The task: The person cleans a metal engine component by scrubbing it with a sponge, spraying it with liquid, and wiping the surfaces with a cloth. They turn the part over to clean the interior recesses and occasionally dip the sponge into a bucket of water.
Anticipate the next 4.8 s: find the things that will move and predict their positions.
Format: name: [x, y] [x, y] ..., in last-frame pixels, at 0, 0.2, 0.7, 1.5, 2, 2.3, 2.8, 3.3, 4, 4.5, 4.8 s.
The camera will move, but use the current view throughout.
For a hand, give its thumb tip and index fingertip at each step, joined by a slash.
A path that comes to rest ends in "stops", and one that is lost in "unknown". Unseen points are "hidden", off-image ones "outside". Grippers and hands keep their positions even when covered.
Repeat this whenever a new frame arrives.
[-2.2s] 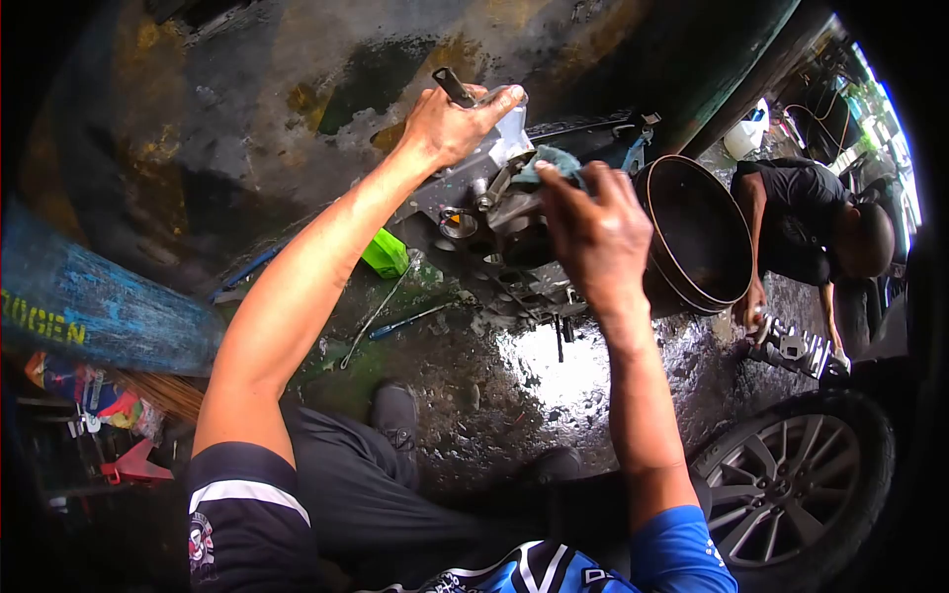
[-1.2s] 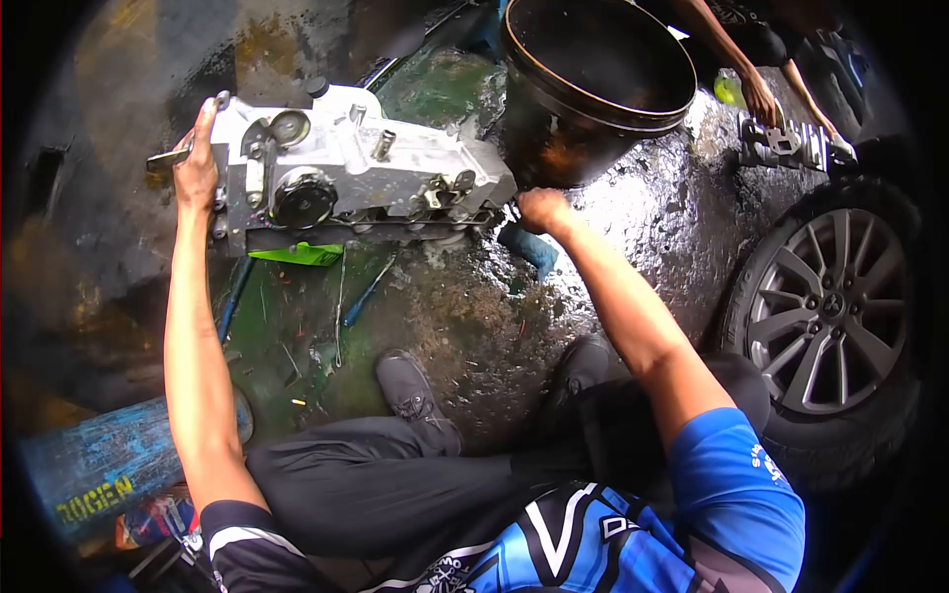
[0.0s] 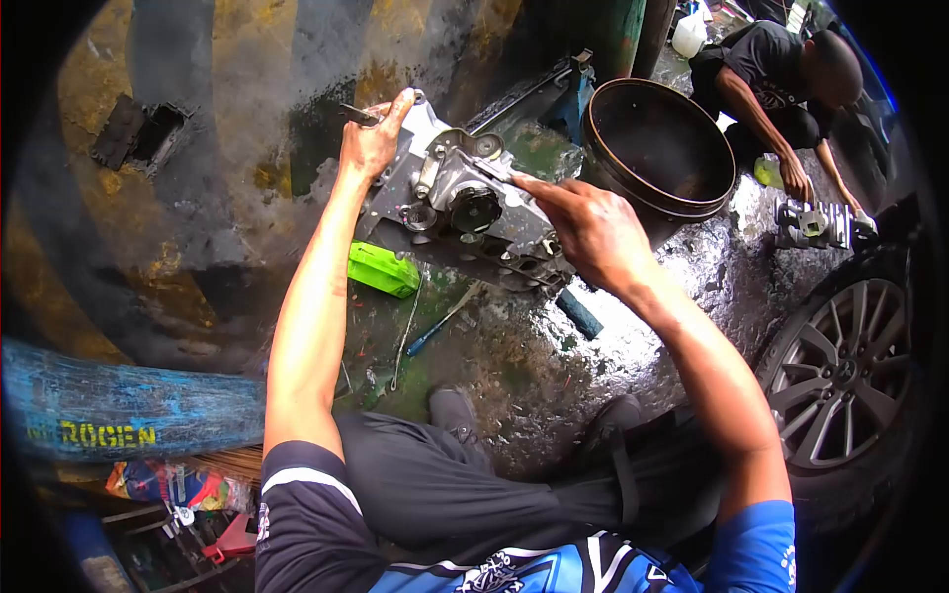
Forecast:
aluminium engine valve cover: [460, 200] [464, 205] [469, 206] [442, 209] [448, 209] [452, 207] [459, 206] [472, 205] [462, 205] [440, 212] [464, 209]
small dark-handled scrub brush: [497, 172] [477, 156] [489, 152] [469, 190] [474, 189] [482, 188] [515, 166] [478, 146] [546, 157] [452, 168] [503, 165]
left hand: [412, 96]/[404, 102] [420, 91]/[411, 107] [428, 91]/[411, 123] [389, 115]/[387, 117] [399, 109]/[396, 116] [400, 102]/[393, 109] [398, 99]/[388, 113] [426, 88]/[412, 116] [403, 97]/[396, 108] [374, 117]/[378, 118] [367, 121]/[373, 122]
right hand: [548, 209]/[527, 185] [531, 187]/[505, 166] [547, 178]/[528, 168] [493, 200]/[483, 189] [489, 192]/[486, 193] [499, 191]/[503, 200] [557, 176]/[553, 168] [541, 155]/[540, 158] [604, 171]/[578, 157] [483, 185]/[477, 172] [534, 181]/[521, 170]

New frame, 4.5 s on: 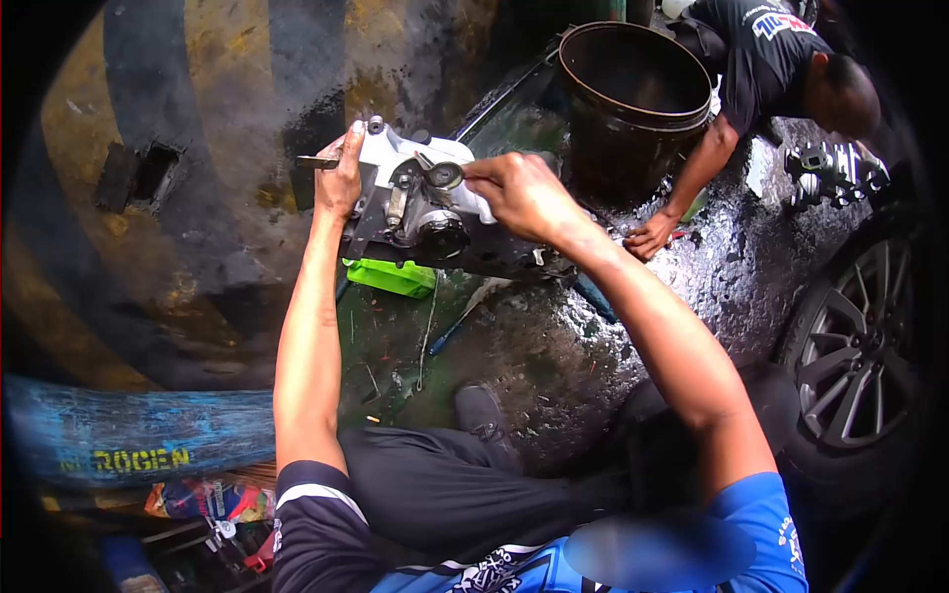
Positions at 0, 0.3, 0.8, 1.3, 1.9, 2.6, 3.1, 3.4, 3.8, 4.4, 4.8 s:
aluminium engine valve cover: [437, 212] [463, 205] [461, 210] [448, 217] [443, 228] [460, 236] [493, 241] [495, 221] [492, 204] [489, 189] [500, 190]
small dark-handled scrub brush: [437, 169] [489, 157] [514, 204] [467, 188] [435, 211] [472, 172] [558, 174] [557, 203] [557, 211] [543, 190] [538, 199]
left hand: [356, 127]/[363, 127] [352, 132]/[360, 131] [346, 134]/[351, 125] [353, 155]/[354, 133] [360, 162]/[360, 137] [351, 162]/[351, 139] [393, 167]/[414, 172] [395, 158]/[431, 151] [415, 105]/[436, 101] [416, 89]/[425, 92] [439, 104]/[424, 94]
right hand: [473, 181]/[466, 168] [527, 170]/[513, 160] [548, 217]/[540, 206] [510, 203]/[497, 193] [492, 230]/[465, 217] [517, 197]/[502, 181] [581, 186]/[576, 179] [576, 216]/[574, 209] [577, 225]/[575, 215] [572, 201]/[568, 193] [567, 200]/[565, 191]

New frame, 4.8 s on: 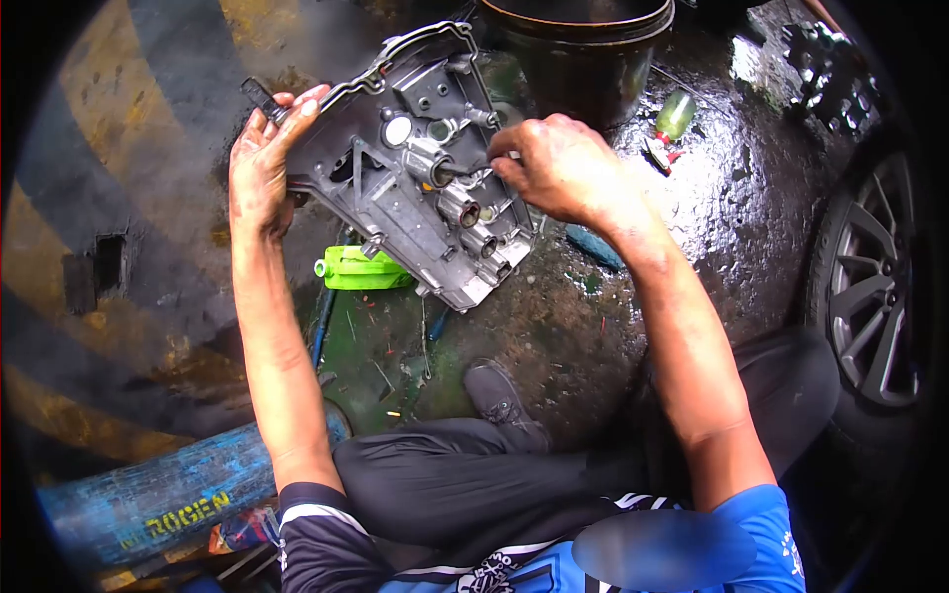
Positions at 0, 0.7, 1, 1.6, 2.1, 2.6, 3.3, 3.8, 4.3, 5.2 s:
aluminium engine valve cover: [418, 175] [391, 194] [395, 191] [396, 189] [395, 193] [390, 194] [395, 190] stops
small dark-handled scrub brush: [467, 172] [454, 173] [449, 174] [449, 167] [446, 170] hidden hidden [434, 162] [437, 164] [427, 158]
left hand: [308, 107]/[295, 99] [311, 105]/[296, 104] [312, 109]/[295, 102] [313, 106]/[293, 100] [315, 102]/[296, 95] [311, 100]/[289, 95] [306, 104]/[287, 99] [296, 109]/[275, 109] [297, 105]/[278, 103] [283, 110]/[269, 109]
right hand: [503, 165]/[501, 152] [471, 175]/[475, 175] [467, 173]/[478, 173] [470, 169]/[478, 165] [470, 172]/[479, 159] [448, 173]/[450, 157] [455, 174]/[441, 156] [450, 173]/[454, 168] [452, 167]/[463, 159] [440, 160]/[457, 164]

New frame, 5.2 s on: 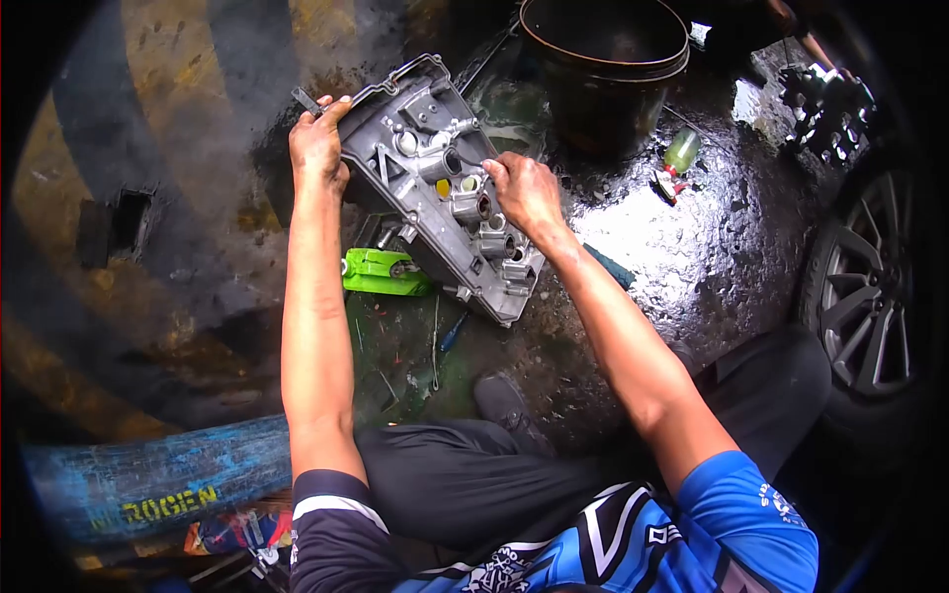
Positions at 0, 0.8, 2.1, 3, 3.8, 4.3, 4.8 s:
small dark-handled scrub brush: [472, 163] [466, 164] hidden [474, 166] [495, 191] [508, 206] [480, 214]
left hand: [349, 96]/[332, 95] [340, 106]/[324, 106] [346, 104]/[330, 103] [329, 120]/[323, 113] [315, 135]/[315, 123] [345, 103]/[337, 95] [358, 94]/[354, 92]
right hand: [485, 165]/[497, 172] [484, 162]/[483, 161] [465, 169]/[454, 164] [489, 165]/[493, 158] [460, 177]/[461, 172] [530, 199]/[545, 200] [493, 218]/[498, 212]

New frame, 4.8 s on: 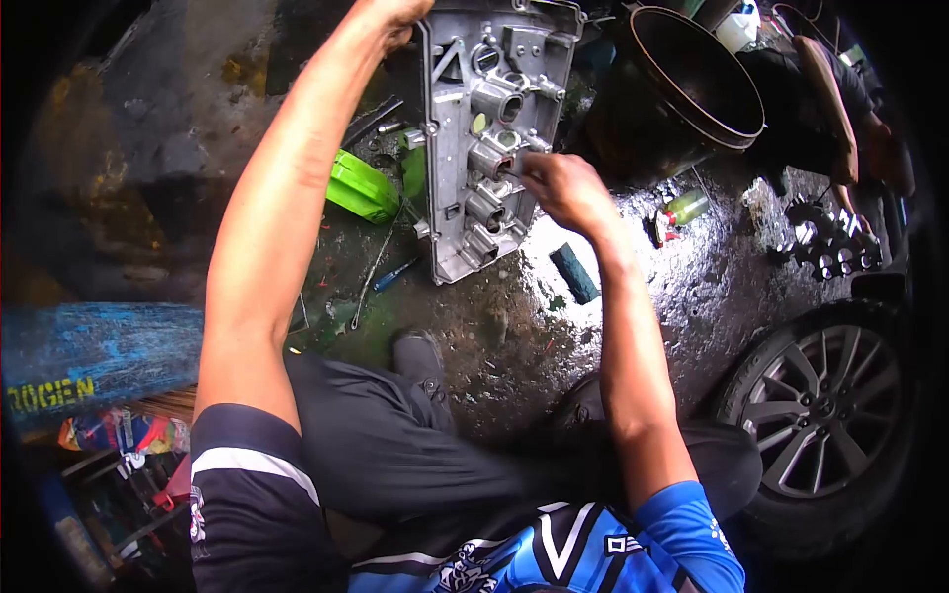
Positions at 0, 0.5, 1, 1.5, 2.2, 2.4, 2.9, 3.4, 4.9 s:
aluminium engine valve cover: [492, 130] [492, 132] [487, 133] [479, 130] [472, 128] [470, 123] [467, 126] [471, 124] [463, 134]
small dark-handled scrub brush: [513, 169] [514, 167] hidden hidden [523, 167] [514, 168] [516, 170] [514, 169] [550, 203]
right hand: [526, 180]/[531, 176] [527, 178]/[525, 171] [524, 177]/[520, 170] [520, 176]/[520, 169] [533, 182]/[537, 174] [529, 181]/[531, 176] [538, 184]/[539, 182] [533, 179]/[530, 170] [577, 205]/[579, 203]

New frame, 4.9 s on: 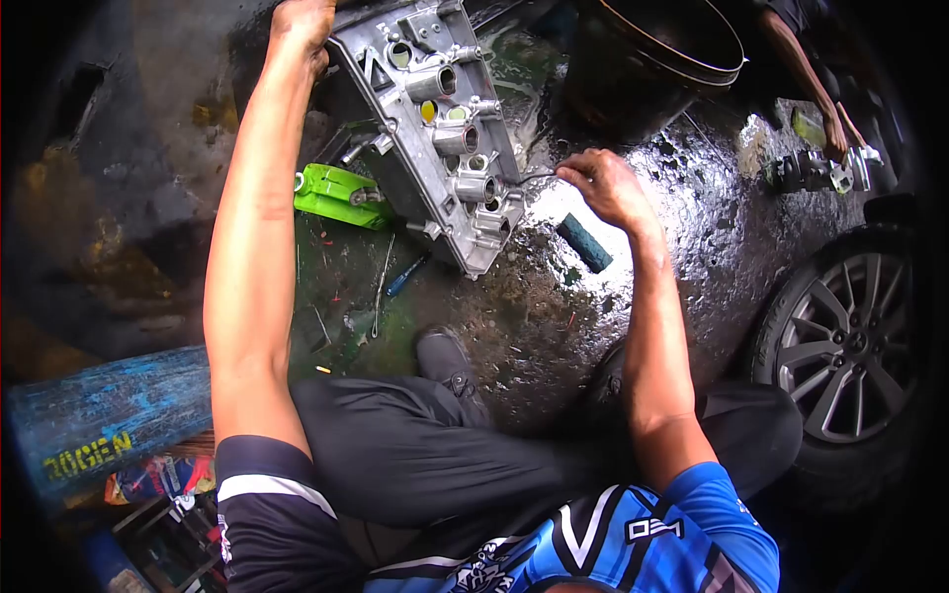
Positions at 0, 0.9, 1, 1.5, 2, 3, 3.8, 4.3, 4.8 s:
small dark-handled scrub brush: [534, 176] [508, 185] [499, 185] [499, 182] [515, 182] [506, 186] [514, 193] [524, 191] [513, 225]
left hand: outside outside outside outside outside/[331, 3] outside/[329, 4] outside outside/[332, 4] outside/[328, 4]
right hand: [561, 173]/[564, 170] [533, 189]/[527, 187] [520, 192]/[516, 189] [516, 188]/[517, 186] [537, 199]/[537, 194] [521, 188]/[515, 180] [519, 187]/[521, 181] [557, 192]/[554, 185] [526, 229]/[527, 228]

